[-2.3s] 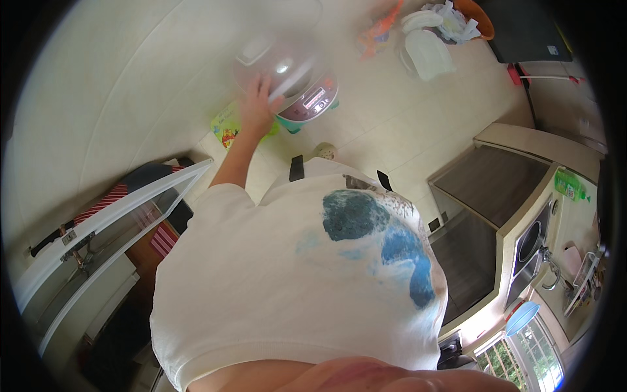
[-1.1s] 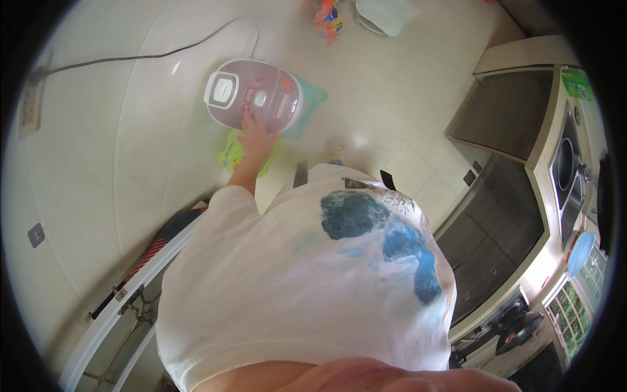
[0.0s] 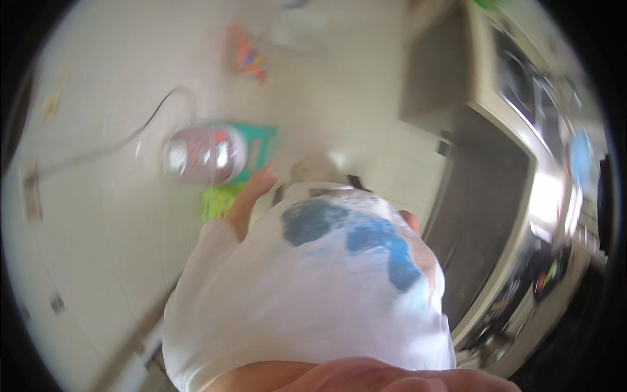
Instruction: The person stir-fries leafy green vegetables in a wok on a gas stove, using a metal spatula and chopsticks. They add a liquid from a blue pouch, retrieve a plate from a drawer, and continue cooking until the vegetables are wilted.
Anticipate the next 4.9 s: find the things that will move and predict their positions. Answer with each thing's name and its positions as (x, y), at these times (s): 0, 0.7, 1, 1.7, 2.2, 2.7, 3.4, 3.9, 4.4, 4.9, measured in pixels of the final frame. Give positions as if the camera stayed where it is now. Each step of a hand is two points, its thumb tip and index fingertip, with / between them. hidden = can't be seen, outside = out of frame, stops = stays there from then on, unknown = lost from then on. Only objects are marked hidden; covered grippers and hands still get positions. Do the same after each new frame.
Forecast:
metal spatula: hidden (531, 308) (531, 308) (531, 308) (535, 302) (548, 302) (555, 292) (560, 279) (555, 294) (548, 292)
left hand: (275, 179)/(272, 175) (395, 162)/(396, 152) (440, 178)/(443, 170) (536, 261)/(529, 265) (531, 292)/(528, 292) stops
right hand: (393, 216)/(393, 215) (408, 261)/(406, 260) (419, 275)/(416, 274) (513, 326)/(515, 326) (521, 322)/(527, 322) (544, 316)/(546, 314) (551, 312)/(551, 318) (554, 300)/(555, 305) (550, 312)/(552, 315) (545, 308)/(542, 315)

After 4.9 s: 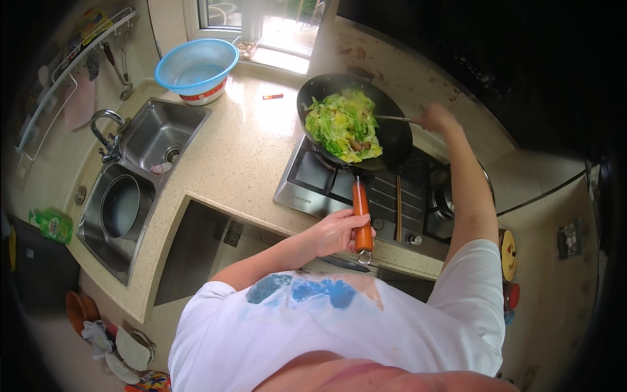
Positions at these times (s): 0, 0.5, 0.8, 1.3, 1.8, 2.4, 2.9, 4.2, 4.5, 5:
metal spatula: (390, 118) (394, 92) (373, 107) (385, 130) (388, 117) (384, 141) (370, 133) (431, 170) stops
pair of wooden chopsticks: (399, 208) (399, 208) (399, 208) (399, 208) (399, 208) (399, 208) (399, 208) (399, 208) (402, 210) (462, 209)
left hand: (365, 215)/(369, 220) (366, 214)/(369, 219) (366, 214)/(368, 219) (368, 214)/(369, 218) (367, 214)/(369, 220) (368, 214)/(371, 219) (364, 215)/(368, 220) (321, 208)/(338, 216) (299, 214)/(315, 218) (271, 222)/(287, 225)
right hand: (417, 120)/(428, 124) (418, 93)/(428, 89) (413, 116)/(419, 111) (415, 141)/(424, 138) (409, 121)/(421, 128) (416, 151)/(417, 142) (397, 161)/(399, 152) (406, 223)/(402, 217) (399, 220)/(396, 215) (481, 214)/(472, 211)

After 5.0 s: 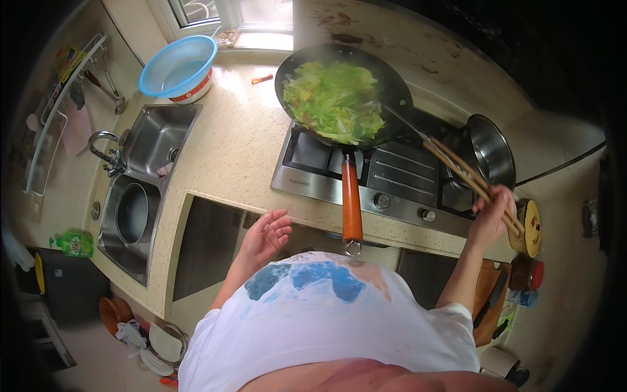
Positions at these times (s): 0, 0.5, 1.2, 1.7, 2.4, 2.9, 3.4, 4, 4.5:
metal spatula: (404, 122) (404, 122) (404, 122) (404, 122) (404, 122) (404, 122) (404, 122) (413, 132) (401, 100)
pair of wooden chopsticks: (473, 184) (329, 83) (339, 91) (330, 94) (408, 270) (473, 256) (416, 173) (412, 177) (412, 177)
left hand: (268, 211)/(285, 212) (247, 215)/(262, 213) unknown
right hand: (496, 191)/(485, 186) (334, 83)/(333, 81) (339, 95)/(339, 93) (335, 96)/(334, 94) (491, 185)/(474, 208) (486, 220)/(483, 230) (413, 188)/(413, 183) (455, 155)/(451, 153) (424, 128)/(431, 122)

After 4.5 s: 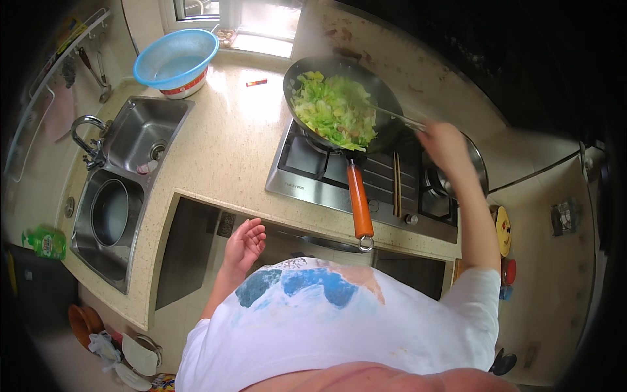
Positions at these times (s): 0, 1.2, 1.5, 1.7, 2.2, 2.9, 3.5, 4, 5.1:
metal spatula: (392, 115) (344, 83) (372, 91) (396, 117) (402, 105) (380, 103) (404, 100) (370, 85) (382, 107)
left hand: (246, 221)/(257, 221) (229, 236)/(238, 234) (228, 233)/(237, 231) unknown
right hand: (418, 140)/(423, 135) (372, 86)/(373, 84) (402, 101)/(403, 98) (436, 136)/(436, 128) (436, 103)/(442, 104) (432, 119)/(433, 112) (438, 83)/(441, 86) (413, 95)/(419, 90) (414, 119)/(416, 114)

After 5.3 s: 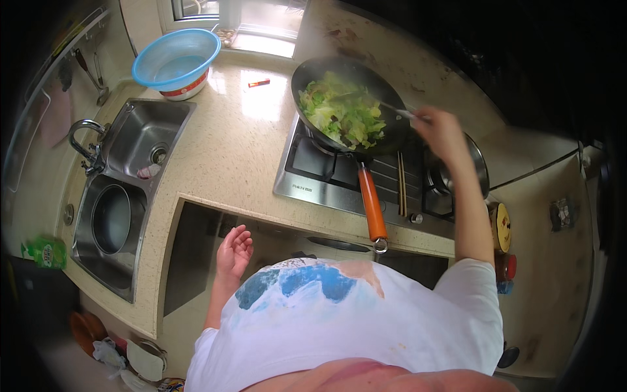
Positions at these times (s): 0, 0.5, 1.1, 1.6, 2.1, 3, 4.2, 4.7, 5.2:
metal spatula: (390, 108) (381, 120) (374, 126) (396, 131) (388, 150) stops
pair of wooden chopsticks: (402, 184) (402, 184) (402, 184) (402, 184) (402, 184) (457, 168) (388, 97) (408, 101) (451, 250)
left hand: (232, 229)/(242, 227) (233, 230)/(242, 229) (233, 227)/(242, 226) (234, 225)/(243, 225) (235, 225)/(245, 225) (256, 254)/(264, 250) (232, 261)/(239, 258) (235, 259)/(243, 256) (251, 251)/(259, 248)
right hand: (418, 121)/(418, 114) (411, 145)/(412, 138) (412, 149)/(413, 142) (424, 162)/(426, 152) (425, 177)/(423, 176) (449, 158)/(450, 156) (383, 89)/(383, 93) (421, 90)/(409, 96) (491, 168)/(481, 196)

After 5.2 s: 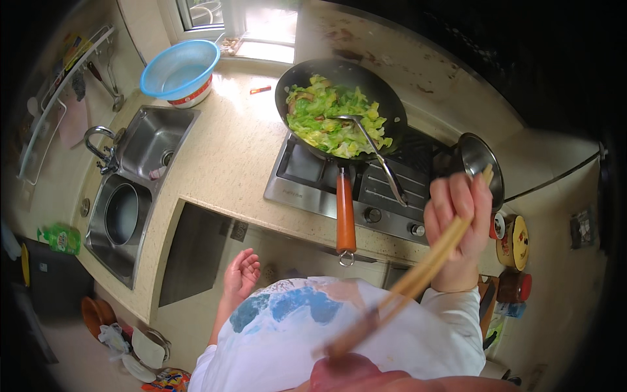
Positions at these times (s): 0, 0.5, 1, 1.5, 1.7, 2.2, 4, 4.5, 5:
pair of wooden chopsticks: (416, 274) (479, 245) (410, 182) (403, 188) stops
dish drawer with wire rack: (338, 254) (338, 254) (338, 254) (338, 254) (338, 254) (340, 251) (329, 316) (307, 320) (302, 318)
left hand: (241, 253)/(249, 251) (253, 252)/(262, 251) (270, 262)/(278, 260) (266, 282)/(275, 279) (262, 286)/(271, 283) (227, 328)/(235, 325) (270, 324)/(275, 326) (272, 333)/(270, 332) (244, 321)/(227, 320)
right hand: (478, 170)/(462, 208) (495, 208)/(489, 223) (406, 191)/(405, 187) (408, 199)/(405, 191) (413, 238)/(412, 230) (388, 250)/(385, 248) (357, 348)/(357, 357) (294, 260)/(302, 242) (302, 279)/(307, 259)

